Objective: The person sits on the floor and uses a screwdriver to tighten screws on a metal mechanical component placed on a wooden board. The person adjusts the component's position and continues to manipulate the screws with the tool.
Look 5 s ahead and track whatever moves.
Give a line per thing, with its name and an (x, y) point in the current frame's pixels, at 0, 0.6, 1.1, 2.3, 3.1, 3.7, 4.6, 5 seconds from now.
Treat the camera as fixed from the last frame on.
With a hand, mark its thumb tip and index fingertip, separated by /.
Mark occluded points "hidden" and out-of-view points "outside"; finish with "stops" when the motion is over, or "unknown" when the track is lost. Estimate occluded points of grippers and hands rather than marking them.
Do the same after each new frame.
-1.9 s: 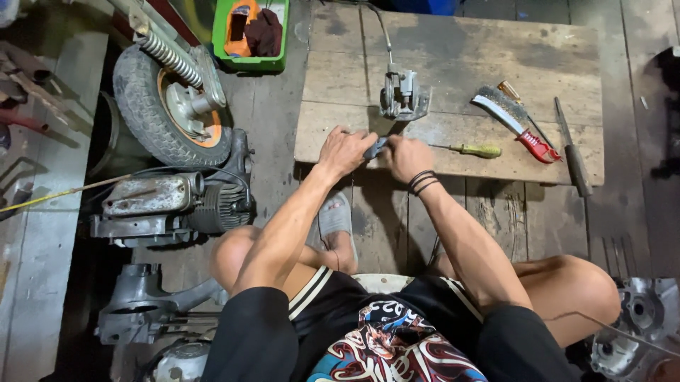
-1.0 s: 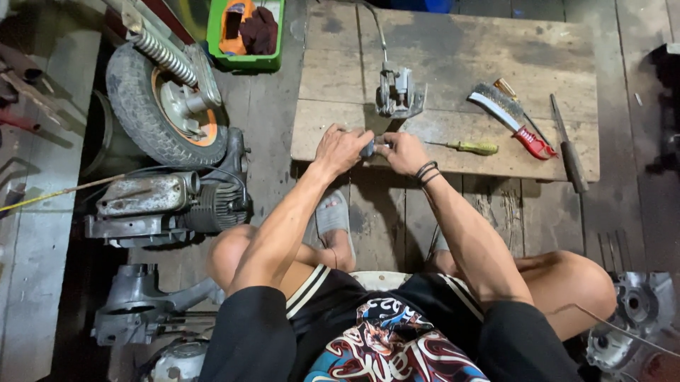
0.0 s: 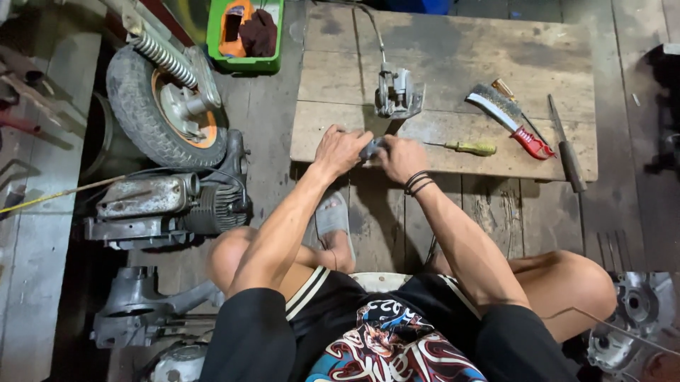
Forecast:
small folded piece of sandpaper: (380, 150) (381, 148) hidden (393, 140) (390, 141) (393, 143) stops
right hand: (380, 151)/(384, 147) (375, 148)/(377, 144) (377, 151)/(378, 148) (393, 148)/(396, 148) (393, 147)/(399, 148) (392, 148)/(399, 147) (379, 147)/(386, 150) (398, 147)/(401, 145)

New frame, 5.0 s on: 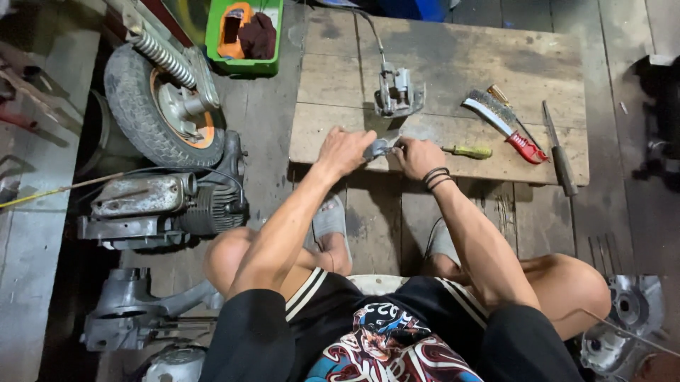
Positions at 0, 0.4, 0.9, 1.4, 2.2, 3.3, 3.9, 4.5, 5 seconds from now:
metal brake pedal assembly with cable: (395, 108) (415, 109) (414, 104) (407, 100) (406, 99) (410, 94) (406, 97) stops
yellow-handled screwdriver: (463, 151) (463, 151) (463, 151) (463, 151) (463, 151) (457, 146) (404, 161) (403, 153) (400, 145)
small folded piece of sandpaper: (395, 144) (414, 144) (404, 142) (393, 140) hidden (474, 125) stops
left hand: (362, 158)/(370, 144) (381, 146)/(390, 136) (382, 134)/(390, 126) (380, 145)/(382, 124) (382, 146)/(383, 124) (393, 137)/(393, 117) (390, 133)/(405, 101) (395, 138)/(400, 101) (394, 139)/(400, 102)
right hand: (396, 150)/(399, 148) (412, 145)/(416, 142) (404, 148)/(406, 144) (396, 147)/(401, 147) (401, 145)/(402, 143) (436, 152)/(439, 143) (401, 152)/(398, 145) stops

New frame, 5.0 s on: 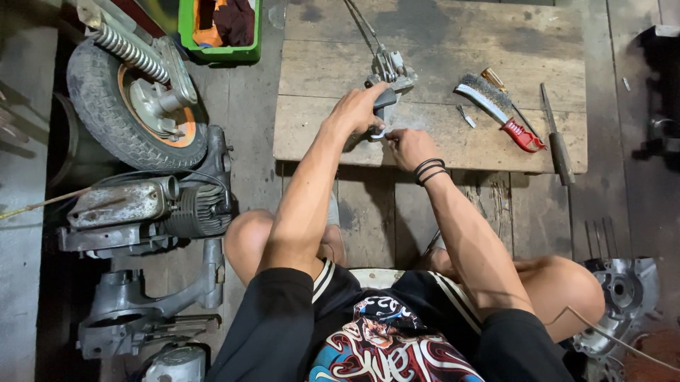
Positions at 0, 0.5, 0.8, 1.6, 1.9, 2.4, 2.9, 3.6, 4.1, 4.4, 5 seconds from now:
metal brake pedal assembly with cable: (390, 86) (391, 85) (393, 83) (393, 85) (389, 90) (380, 95) (380, 94) (382, 96) stops
yellow-handled screwdriver: (389, 140) hidden hidden (398, 144) (439, 168) (426, 145) (427, 135) (429, 137) (428, 137) (427, 147) (432, 139)
left hand: (382, 134)/(388, 93) (385, 131)/(388, 91) (386, 128)/(391, 90) (407, 102)/(391, 90) (378, 77)/(366, 84) (370, 81)/(366, 97) (367, 80)/(364, 97) (372, 82)/(367, 97) (372, 82)/(365, 98) (375, 83)/(368, 101) (388, 101)/(378, 101)
right hand: (391, 142)/(388, 139) (390, 143)/(388, 140) (394, 137)/(391, 136) (402, 140)/(401, 143) (396, 144)/(394, 147) (374, 134)/(373, 132) (375, 133)/(375, 133) (377, 139)/(373, 132) (375, 139)/(373, 133) (374, 137)/(375, 137) (399, 131)/(402, 122)

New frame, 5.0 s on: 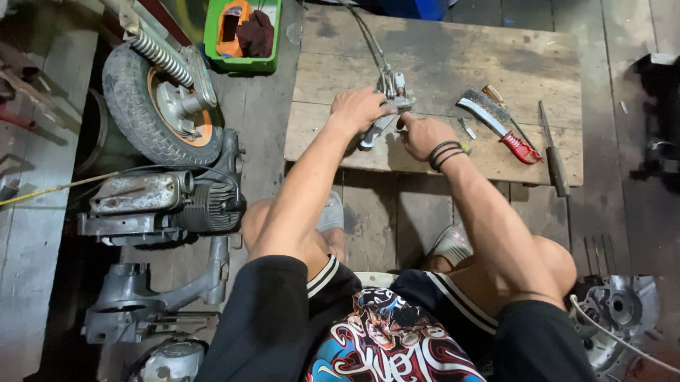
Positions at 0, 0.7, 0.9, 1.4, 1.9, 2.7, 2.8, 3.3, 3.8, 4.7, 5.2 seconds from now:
left hand: (394, 106)/(384, 106) (357, 124)/(378, 97) (356, 120)/(377, 96) (357, 136)/(367, 108) (359, 136)/(366, 109) (360, 140)/(363, 110) (359, 139)/(363, 109) stops
right hand: (404, 136)/(406, 128) (384, 140)/(384, 139) (376, 141)/(378, 142) (378, 145)/(378, 142) (382, 150)/(382, 149) (387, 135)/(390, 130) (394, 141)/(394, 135) (381, 144)/(385, 134) (382, 134)/(384, 134) (384, 132)/(388, 137) (380, 142)/(387, 137)

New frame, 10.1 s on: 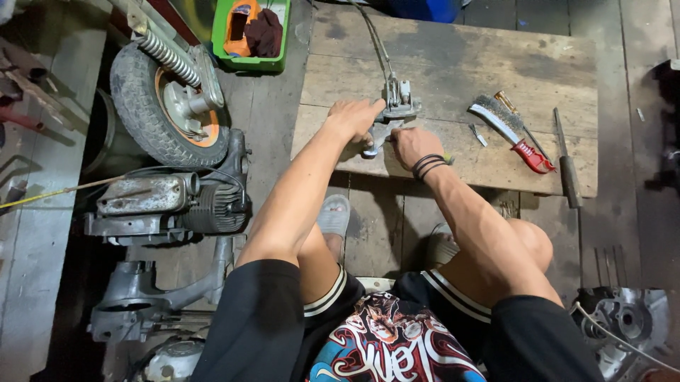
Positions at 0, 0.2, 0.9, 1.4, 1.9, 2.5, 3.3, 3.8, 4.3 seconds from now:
right hand: (400, 140)/(403, 147) (401, 142)/(398, 144) (401, 142)/(394, 139) (399, 139)/(399, 141) (400, 141)/(401, 144) (399, 138)/(389, 140) (402, 133)/(401, 137) (403, 129)/(405, 134) (401, 136)/(402, 139)

